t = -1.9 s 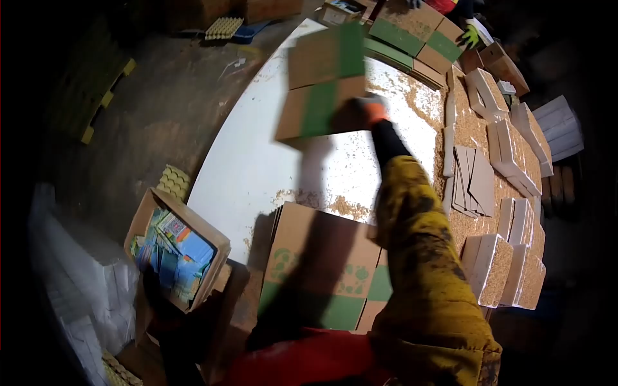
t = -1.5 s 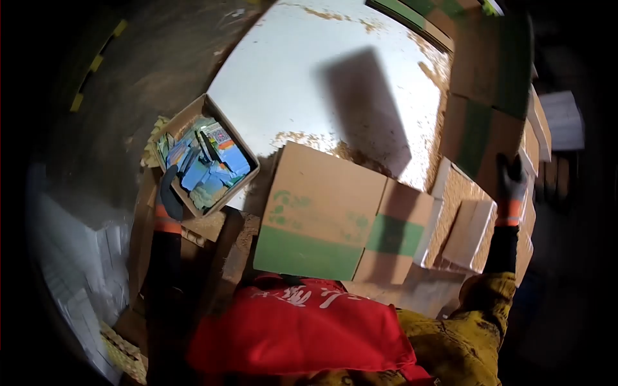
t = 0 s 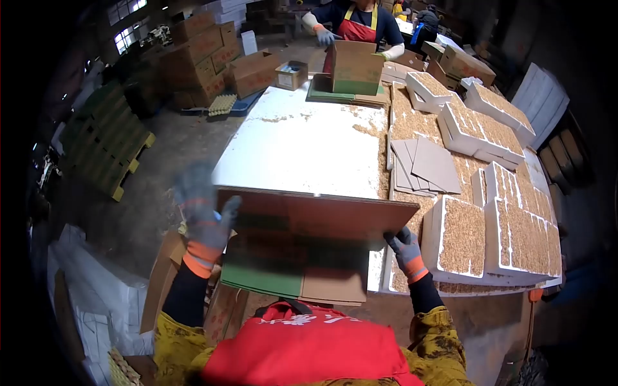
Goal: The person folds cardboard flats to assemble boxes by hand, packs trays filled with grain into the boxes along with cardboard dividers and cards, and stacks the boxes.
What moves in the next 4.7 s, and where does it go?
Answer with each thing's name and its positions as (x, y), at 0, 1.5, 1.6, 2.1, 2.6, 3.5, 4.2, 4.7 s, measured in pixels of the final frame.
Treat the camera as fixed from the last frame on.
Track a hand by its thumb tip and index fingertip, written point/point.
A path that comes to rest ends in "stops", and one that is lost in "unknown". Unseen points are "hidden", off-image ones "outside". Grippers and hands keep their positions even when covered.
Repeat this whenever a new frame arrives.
brown and green cardboard box: (314, 220) hidden hidden hidden hidden hidden hidden (321, 249)
bundle of cardboard dividers: hidden hidden hidden (266, 240) (264, 239) (267, 240) (271, 267) (260, 338)
left hand: (228, 200)/(206, 174) (253, 332)/(251, 329) (255, 330)/(253, 327) (258, 266)/(244, 259) (253, 240)/(239, 237) (250, 255)/(246, 252) (258, 279)/(250, 272) (258, 366)/(250, 358)
right hand: (388, 234)/(386, 223) (275, 317)/(272, 313) (276, 310)/(274, 307) (269, 252)/(281, 245) (273, 242)/(267, 239) (282, 238)/(283, 231) (298, 266)/(294, 262) (301, 332)/(299, 328)

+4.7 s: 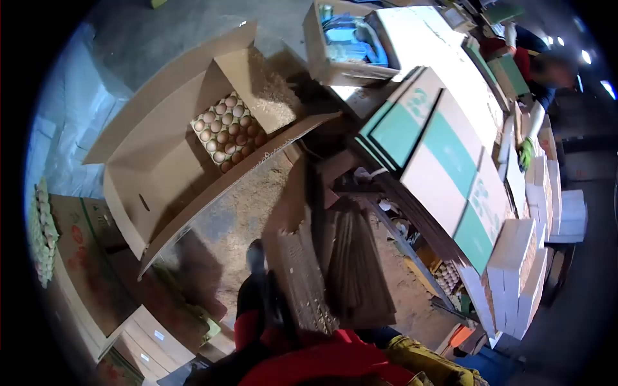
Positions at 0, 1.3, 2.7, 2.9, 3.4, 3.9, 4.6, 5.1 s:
brown and green cardboard box: (449, 174) (449, 174) (516, 165) (546, 168) (570, 142) (526, 159) (516, 171) (531, 161)
bundle of cardboard dividers: (328, 261) (554, 178) (545, 158) stops
left hand: (280, 297)/(269, 280) (549, 170)/(550, 159) (568, 106)/(567, 95) (571, 109)/(561, 112) unknown
right hand: (386, 271)/(375, 262) (545, 224)/(541, 215) (544, 222)/(547, 215) (599, 191)/(616, 180) (588, 253)/(598, 238) (568, 259)/(572, 205) (555, 208)/(550, 197) (572, 234)/(562, 212)

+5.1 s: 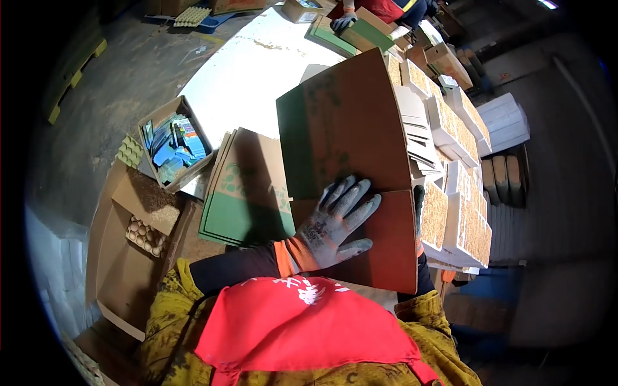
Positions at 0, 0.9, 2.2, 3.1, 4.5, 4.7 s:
brown and green cardboard box: (348, 169) (354, 201) (324, 179) (364, 203) (301, 195) (305, 195)
white foam tray of grain: (433, 217) (433, 217) (433, 217) (433, 217) (442, 227) (451, 205)
left hand: (369, 242)/(379, 197) (313, 148)/(313, 123) (278, 131)/(279, 137) (346, 169)/(348, 134) (290, 149)/(282, 128) (291, 146)/(282, 126)
right hand: (414, 228)/(392, 210) (398, 209)/(385, 191) (350, 227)/(357, 185) (409, 188)/(383, 184) (444, 252)/(443, 245) (448, 250)/(454, 238)

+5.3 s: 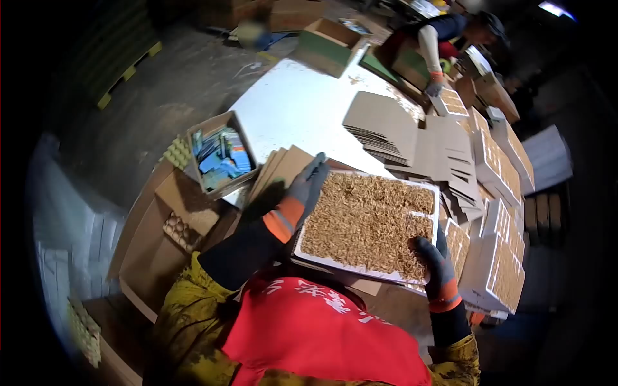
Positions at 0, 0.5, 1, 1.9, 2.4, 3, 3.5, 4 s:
brown and green cardboard box: (333, 262) (354, 229) (350, 232) (350, 232) (356, 237) (356, 225) (369, 210) (310, 112)
white foam tray of grain: (367, 225) (346, 227) (346, 227) (346, 227) hidden hidden hidden hidden
cardboard divider sheet: (381, 118) (381, 118) (385, 113) (433, 119) (367, 227) (349, 229) (362, 210) (304, 102)
brown and green cardboard box: (285, 174) (285, 174) (285, 174) (285, 174) (285, 174) (285, 174) (285, 174) (313, 206)
left hand: (324, 167)/(325, 156) (247, 143)/(226, 137) (229, 145)/(219, 139) (251, 122)/(249, 121) (320, 194)/(315, 159) (301, 213)/(302, 199) (333, 191)/(327, 169) (302, 183)/(279, 155)
right hand: (423, 243)/(429, 218) (389, 237)/(393, 239) (380, 140)/(388, 119) (463, 151)/(460, 149) (419, 254)/(429, 242) (433, 232)/(442, 205) (410, 217)/(409, 208) (332, 119)/(338, 120)

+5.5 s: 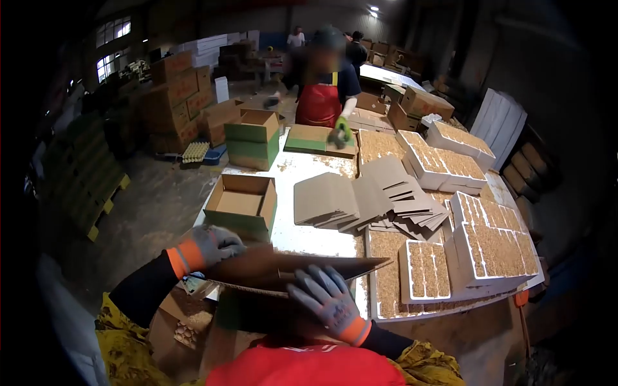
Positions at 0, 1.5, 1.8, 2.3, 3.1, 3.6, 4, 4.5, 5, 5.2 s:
brown and green cardboard box: (295, 275) (304, 256) (300, 289) (296, 286) (281, 279) (300, 286) stops
white foam tray of grain: (426, 270) (426, 270) (426, 270) (427, 265) (354, 270) (300, 288) stops
small printed card: hidden hidden hidden hidden hidden hidden hidden hidden (186, 240) (264, 260)
cardboard divider sheet: (323, 197) (323, 197) (323, 197) (323, 197) (323, 197) (323, 197) (323, 197) (320, 196) (351, 165) (351, 184)
left hand: (232, 253)/(237, 253) (219, 244)/(226, 226) (260, 261)/(262, 244) (244, 262)/(241, 252) (257, 248)/(259, 243) (212, 247)/(212, 244) (205, 256)/(192, 253) (193, 249)/(190, 256) (189, 248)/(189, 250) (242, 259)/(246, 247)
right hand: (310, 307)/(293, 283) (357, 254)/(352, 256) (327, 333)/(323, 318) (436, 282)/(427, 281) (410, 280)/(407, 269) (330, 279)/(341, 269) (309, 217)/(313, 220) (327, 212)/(323, 204) (370, 186)/(366, 185) (382, 207)/(386, 197)

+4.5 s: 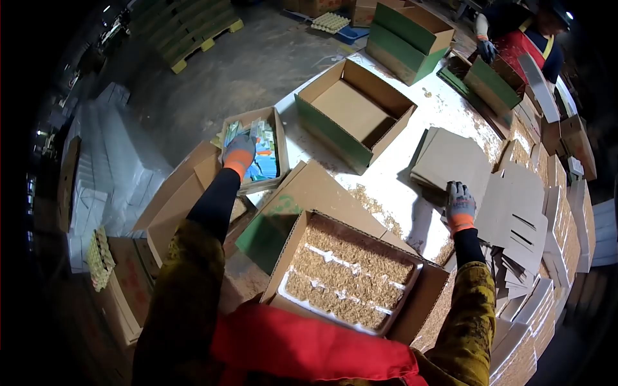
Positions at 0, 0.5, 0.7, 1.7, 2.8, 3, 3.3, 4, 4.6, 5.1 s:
brown and green cardboard box: (352, 280) (352, 280) (352, 280) (353, 296) (375, 102) (359, 95) (363, 90) stops
small printed card: hidden (242, 133) (327, 261) hidden hidden hidden hidden hidden hidden hidden
cardboard divider sheet: (451, 162) (521, 180) (517, 230) (339, 297) (370, 97) (356, 86) stops
brown and green cardboard box: (290, 212) (290, 212) (290, 212) (290, 212) (290, 212) (290, 212) (290, 212) (374, 320) (323, 347) (315, 334)
left hand: (256, 137)/(250, 143) (240, 146)/(241, 146) (294, 236)/(312, 221) (278, 242)/(292, 223) (298, 95)/(316, 102) (305, 99)/(312, 103) (304, 166)/(292, 134) (287, 260)/(313, 236) (272, 284)/(290, 271) (316, 301)/(308, 286)
right hand: (449, 194)/(451, 182) (525, 240)/(520, 230) (519, 318)/(531, 301) (416, 329)/(431, 305) (405, 127)/(413, 127) (388, 110)/(396, 115) (403, 224)/(435, 221) (455, 332)/(467, 320) (324, 380)/(331, 377) outside

